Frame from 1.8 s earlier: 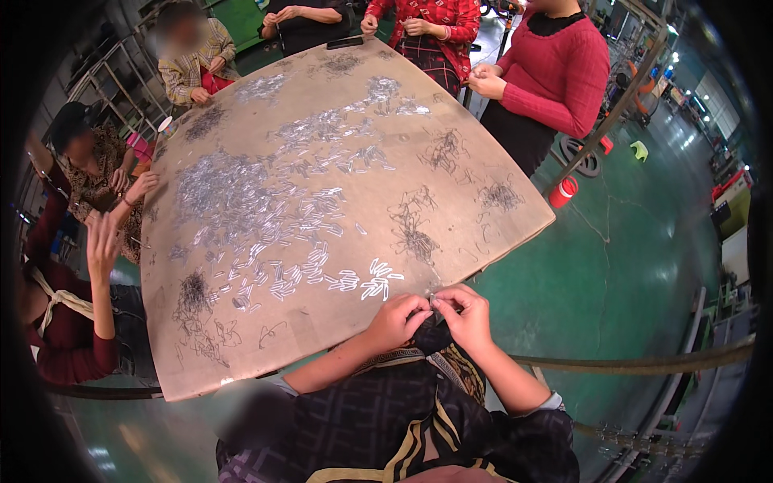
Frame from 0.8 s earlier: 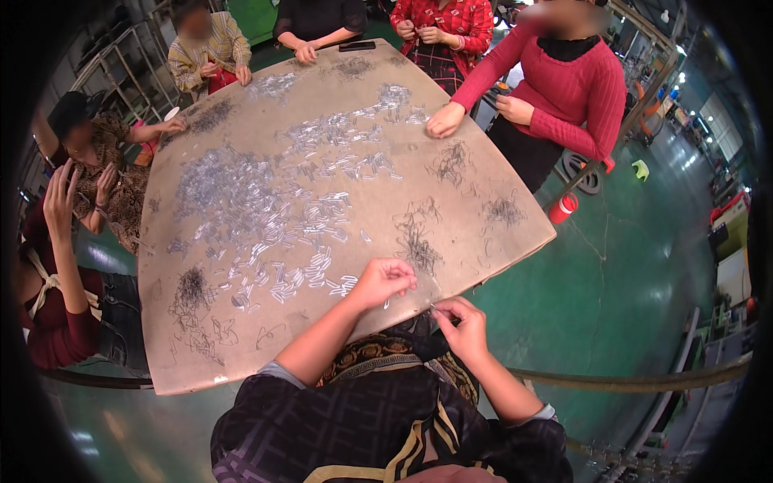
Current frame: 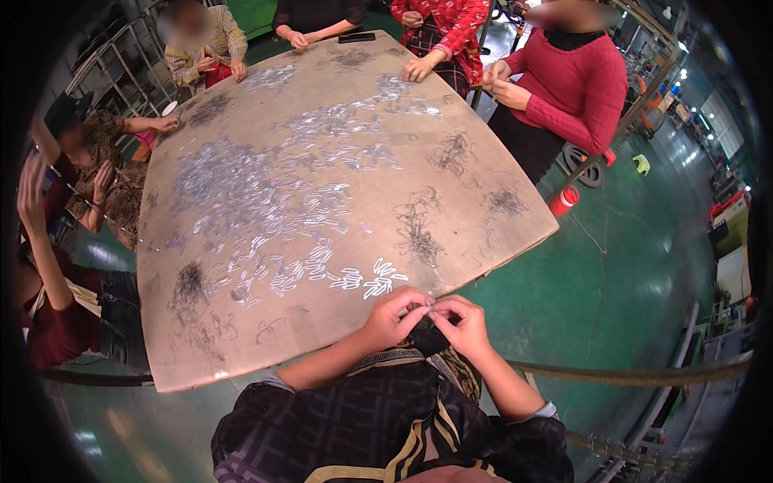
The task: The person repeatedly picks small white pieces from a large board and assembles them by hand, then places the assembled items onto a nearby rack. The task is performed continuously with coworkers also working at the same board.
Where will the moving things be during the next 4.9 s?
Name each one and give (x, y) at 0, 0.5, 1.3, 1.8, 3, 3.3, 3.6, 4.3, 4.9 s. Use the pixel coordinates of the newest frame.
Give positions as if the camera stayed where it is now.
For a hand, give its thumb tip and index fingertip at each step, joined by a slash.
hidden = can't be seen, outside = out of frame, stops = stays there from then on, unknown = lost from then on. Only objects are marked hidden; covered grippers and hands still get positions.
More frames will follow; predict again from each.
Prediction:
thin dark wire hook: hidden hidden hidden hidden hidden (406, 262) (417, 280) (432, 308) hidden
left hand: (425, 310)/(426, 305) (424, 323)/(425, 319) (428, 317)/(426, 312) (433, 317)/(430, 312) (403, 271)/(400, 269) (404, 269)/(401, 266) (416, 282)/(414, 277) (427, 312)/(424, 308) (426, 327)/(421, 322)
right hand: (433, 313)/(435, 308) (410, 287)/(409, 278) (434, 286)/(433, 282) (444, 305)/(444, 301) (444, 309)/(446, 303) (441, 313)/(442, 306) (441, 313)/(442, 307) (437, 318)/(438, 312) (408, 298)/(407, 289)

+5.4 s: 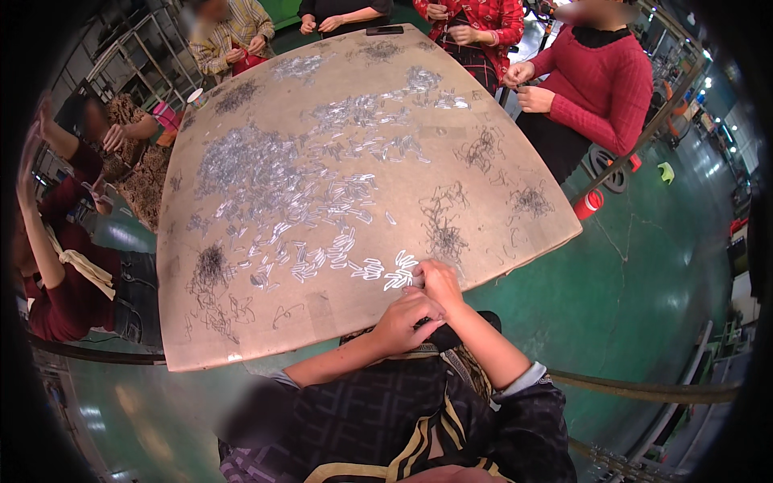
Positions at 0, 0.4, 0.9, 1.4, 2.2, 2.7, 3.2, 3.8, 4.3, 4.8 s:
small silver metal loop: hidden hidden hidden hidden (434, 272) (460, 303) (453, 302) hidden hidden hidden
left hand: (439, 322)/(433, 320) (439, 322)/(434, 320) (437, 324)/(433, 321) (434, 325)/(430, 323) (442, 322)/(439, 318) (455, 315)/(449, 310) (442, 308)/(442, 300) (429, 253)/(429, 250) (447, 298)/(445, 296) (444, 303)/(444, 301)
right hand: (408, 289)/(415, 278) (410, 289)/(414, 277) (408, 282)/(410, 273) (410, 284)/(411, 275) (432, 282)/(433, 278) (465, 307)/(466, 302) (459, 310)/(462, 307) (462, 308)/(466, 305) (455, 309)/(459, 305) (452, 311)/(456, 308)

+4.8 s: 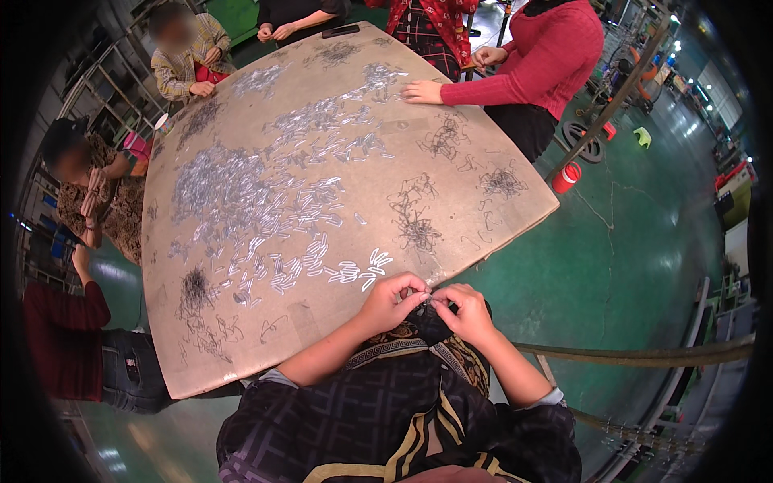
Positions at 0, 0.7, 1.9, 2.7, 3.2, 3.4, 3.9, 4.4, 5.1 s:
small silver metal loop: hidden hidden (423, 271) (433, 295) hidden hidden hidden hidden hidden
thin dark wire hook: hidden hidden hidden hidden hidden hidden (405, 249) (428, 293) hidden
left hand: (424, 297)/(423, 294) (423, 302)/(422, 298) (422, 311)/(422, 307) (429, 309)/(426, 304) (405, 240)/(403, 236) (401, 239)/(401, 235) (401, 259)/(401, 257) (422, 295)/(422, 293) (421, 315)/(422, 311)
right hand: (433, 304)/(436, 300) (433, 308)/(434, 304) (423, 279)/(424, 273) (439, 299)/(439, 294) (442, 298)/(442, 293) (442, 299)/(442, 293) (437, 299)/(438, 293) (435, 301)/(437, 296) (408, 280)/(406, 269)

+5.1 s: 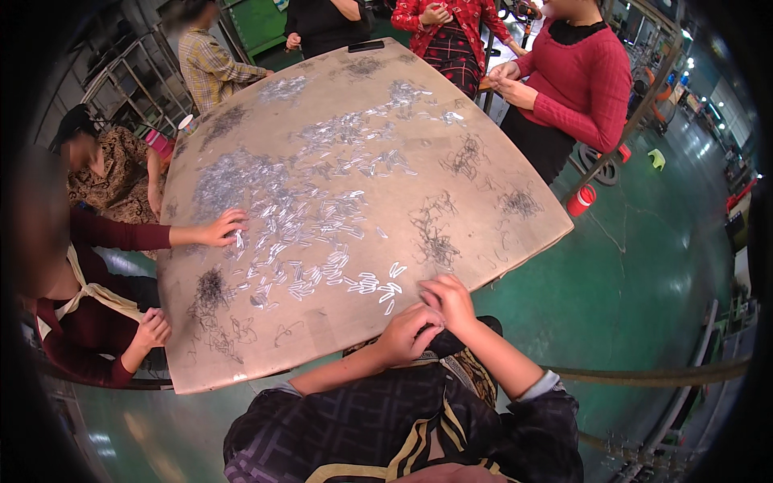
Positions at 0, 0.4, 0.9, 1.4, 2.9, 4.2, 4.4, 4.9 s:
small silver metal loop: hidden hidden (433, 286) (452, 298) hidden hidden hidden hidden
left hand: (436, 328)/(438, 323) (431, 326)/(432, 323) (435, 319)/(435, 315) (441, 320)/(439, 316) (427, 283)/(425, 278) (439, 318)/(440, 315) (437, 323)/(438, 321) (443, 327)/(443, 325)
right hand: (425, 294)/(424, 283) (402, 277)/(402, 270) (435, 292)/(435, 287) (453, 309)/(453, 303) (458, 317)/(458, 312) (448, 304)/(449, 300) (415, 286)/(409, 274) (406, 272)/(404, 269)

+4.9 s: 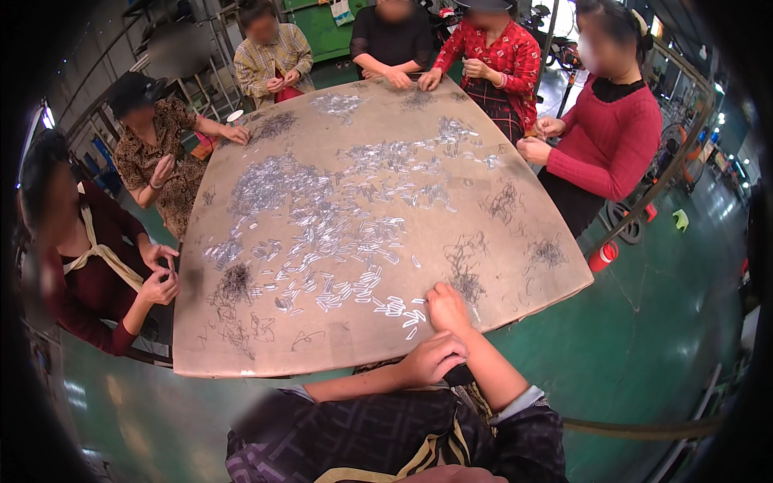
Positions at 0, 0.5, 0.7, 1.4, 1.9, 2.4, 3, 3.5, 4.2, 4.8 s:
chain of wire hooks and metal loops: hidden hidden hidden (465, 350) (466, 349) (460, 341) (469, 340) (463, 342) (468, 341) (506, 331)
small silver metal loop: (418, 301) (425, 299) (427, 299) (477, 331) (476, 337) hidden hidden hidden hidden hidden
thin dark wire hook: hidden hidden hidden hidden hidden hidden (460, 288) (488, 325) (499, 327) hidden
left hand: (460, 359)/(461, 356) (462, 360)/(462, 357) (461, 359)/(461, 356) (467, 343)/(466, 339) (466, 348)/(466, 342) (461, 305)/(462, 301) (455, 293)/(452, 291) (480, 327)/(479, 324) (498, 326)/(497, 322) (482, 311)/(484, 301)
right hand: (431, 302)/(429, 300) (429, 303)/(426, 300) (432, 304)/(427, 297) (480, 338)/(481, 329) (480, 343)/(482, 336) (485, 339)/(486, 334) (498, 337)/(501, 332) (496, 337)/(498, 331) (495, 336)/(501, 331) (543, 320)/(548, 316)

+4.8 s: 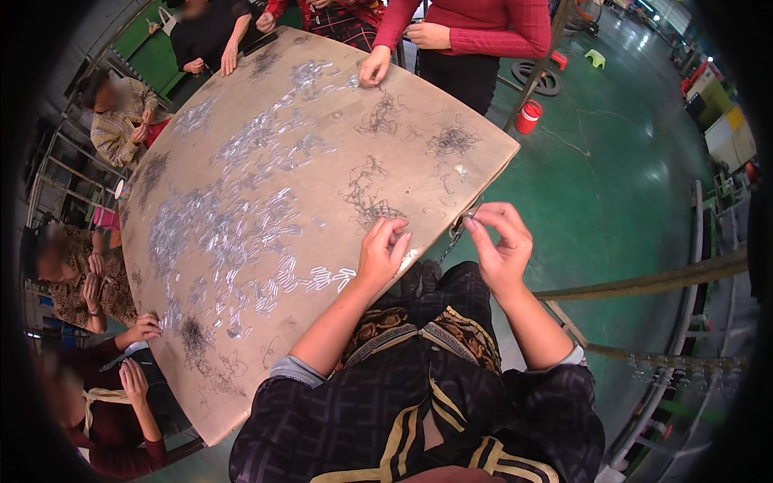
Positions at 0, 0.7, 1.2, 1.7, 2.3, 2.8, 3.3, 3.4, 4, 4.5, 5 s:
chain of wire hooks and metal loops: (454, 238) (575, 226) (677, 295) (716, 337) (733, 343) (740, 330) (728, 354) (728, 354) hidden hidden hidden
left hand: (409, 236)/(405, 225) (400, 240)/(401, 231) (397, 239)/(398, 228) (396, 239)/(399, 229) (394, 238)/(396, 228) (394, 237)/(396, 228) (393, 237)/(395, 229) (393, 238)/(395, 229) (394, 237)/(396, 233) (372, 222)/(374, 218) (391, 217)/(389, 216)
right hand: (467, 221)/(471, 215) (677, 192)/(676, 195) unknown

